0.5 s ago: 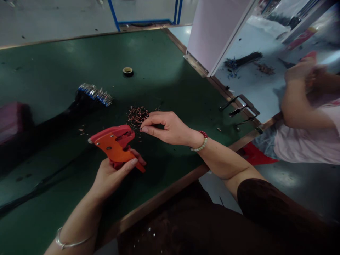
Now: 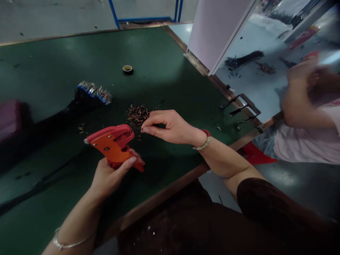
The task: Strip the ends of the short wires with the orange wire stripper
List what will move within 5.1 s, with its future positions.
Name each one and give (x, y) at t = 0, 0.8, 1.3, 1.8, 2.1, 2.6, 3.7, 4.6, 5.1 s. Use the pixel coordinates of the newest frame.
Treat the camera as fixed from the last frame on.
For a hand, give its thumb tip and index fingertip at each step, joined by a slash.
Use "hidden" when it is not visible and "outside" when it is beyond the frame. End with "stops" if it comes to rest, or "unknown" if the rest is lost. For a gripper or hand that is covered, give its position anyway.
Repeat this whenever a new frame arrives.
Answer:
orange wire stripper: (113, 145) (111, 145) (112, 145) (112, 144) (113, 143) (117, 139) (130, 145) (127, 146) (127, 146)
short black wire: (138, 131) (138, 132) (138, 133) (138, 131) (139, 130) (144, 117) hidden hidden hidden
left hand: (137, 156)/(136, 157) (136, 155)/(135, 165) (134, 154)/(132, 167) (134, 155)/(131, 170) (139, 153)/(136, 157) (129, 148)/(130, 152) (133, 130)/(133, 130) (120, 131)/(119, 137) (115, 127)/(113, 125)
right hand: (142, 132)/(142, 134) (142, 132)/(142, 134) (142, 133)/(142, 135) (142, 131)/(142, 134) (143, 129)/(143, 131) (149, 115)/(148, 119) (145, 123)/(138, 121) (166, 98)/(159, 98) (161, 101)/(154, 100)

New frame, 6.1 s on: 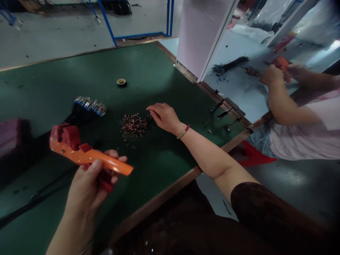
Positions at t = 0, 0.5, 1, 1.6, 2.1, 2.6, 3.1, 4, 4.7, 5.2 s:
orange wire stripper: (77, 150) (97, 141) (85, 147) (93, 151) (93, 151) (91, 151) (92, 152) (93, 154) stops
short black wire: hidden hidden (123, 132) (119, 150) (119, 154) (119, 155) (119, 155) (119, 156) (119, 158) (119, 159)
left hand: (106, 160)/(107, 155) (116, 153)/(108, 143) (112, 158)/(107, 145) (124, 162)/(118, 153) (125, 163)/(121, 154) (126, 161)/(121, 154) (127, 160)/(121, 155) (125, 161)/(122, 155) (126, 161)/(121, 158) (125, 160)/(119, 159)
right hand: (151, 111)/(146, 111) (148, 113)/(143, 113) (134, 131)/(130, 132) (123, 155)/(134, 163) (122, 159)/(133, 165) (122, 161)/(133, 168) (121, 160)/(134, 167) (120, 160)/(132, 167) (121, 163)/(133, 168) (121, 163)/(132, 169)

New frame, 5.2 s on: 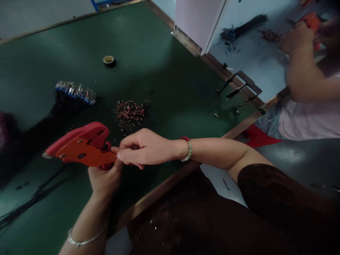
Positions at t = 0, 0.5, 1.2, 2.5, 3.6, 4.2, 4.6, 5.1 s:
short black wire: (113, 153) (113, 148) (113, 150) (114, 150) (114, 152) (115, 153) (114, 151) (126, 117)
left hand: (123, 152)/(117, 151) (122, 153)/(118, 147) (124, 152)/(119, 147) (123, 153)/(118, 148) (122, 151)/(118, 151) (121, 151)/(116, 152) (120, 149)/(117, 158) unknown
right hand: (116, 158)/(131, 163) (116, 156)/(129, 161) (116, 156)/(129, 163) (118, 156)/(131, 162) (117, 157)/(131, 163) (116, 158)/(130, 164) (116, 156)/(131, 162) (129, 116)/(130, 122)

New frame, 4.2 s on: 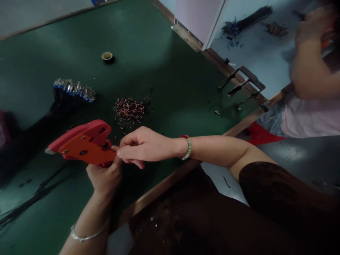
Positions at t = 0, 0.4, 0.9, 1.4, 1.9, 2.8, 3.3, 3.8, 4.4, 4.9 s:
orange wire stripper: (86, 147) (80, 146) (80, 144) (80, 142) (96, 146) (96, 148) (97, 148) (98, 146) (96, 150) (109, 147)
short black wire: (114, 151) (113, 149) (125, 114) (122, 108) (118, 119) (118, 124) (118, 125) (119, 125) (118, 128) (122, 121)
right hand: (116, 156)/(130, 162) (115, 154)/(130, 161) (128, 114)/(129, 119) (130, 108)/(125, 108) (124, 117)/(124, 119) (125, 122)/(125, 126) (124, 121)/(123, 126) (124, 123)/(123, 128) (123, 125)/(123, 131) (125, 119)/(125, 123)

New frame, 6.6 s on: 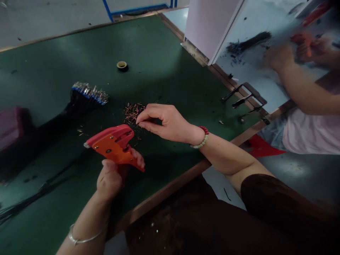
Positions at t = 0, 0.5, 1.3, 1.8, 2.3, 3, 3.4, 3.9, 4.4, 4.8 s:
orange wire stripper: (113, 146) (113, 145) (111, 144) (113, 143) (104, 143) (87, 141) (105, 141) (121, 143) (113, 143) (110, 143)
short black wire: (134, 126) (135, 127) (135, 127) (136, 122) (145, 107) (132, 142) (137, 119) (142, 124) (140, 125) (135, 128)
left hand: (101, 160)/(134, 155) (105, 160)/(134, 159) (117, 153)/(129, 147) (122, 155)/(134, 145) (127, 156)/(133, 149) (124, 148)/(121, 146) (132, 153)/(131, 147) (142, 158)/(141, 152) (137, 156)/(136, 150) (134, 155)/(133, 150)
right hand: (141, 122)/(138, 126) (141, 124)/(139, 128) (140, 125)/(139, 128) (142, 120)/(140, 123) (150, 105)/(148, 109) (136, 137)/(135, 139) (141, 117)/(141, 119) (146, 122)/(145, 125) (145, 121)/(146, 124) (141, 128)/(141, 130)

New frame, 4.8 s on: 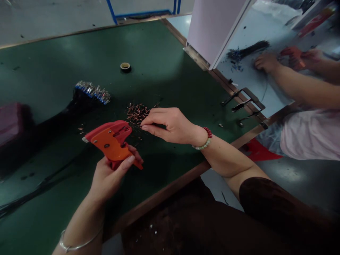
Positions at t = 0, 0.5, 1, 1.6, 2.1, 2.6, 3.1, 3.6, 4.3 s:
orange wire stripper: (112, 142) (115, 144) (118, 147) (122, 150) (123, 151) (123, 151) (124, 149) (123, 150) (123, 147)
short black wire: (138, 128) (140, 130) (140, 134) (144, 137) (147, 139) (148, 139) (149, 139) (149, 139) (147, 134)
left hand: (135, 155)/(134, 150) (137, 156)/(135, 151) (140, 161)/(139, 157) (142, 164)/(143, 164) (143, 166)/(143, 168) (141, 165)/(143, 173) (140, 164)/(140, 175) (143, 163)/(137, 172) (141, 161)/(143, 161)
right hand: (143, 128)/(143, 130) (143, 127)/(149, 132) (142, 133)/(146, 137) (146, 136)/(149, 140) (150, 137)/(152, 141) (151, 137)/(152, 140) (150, 141)/(151, 142) (149, 142)/(151, 142) (148, 135)/(150, 135)

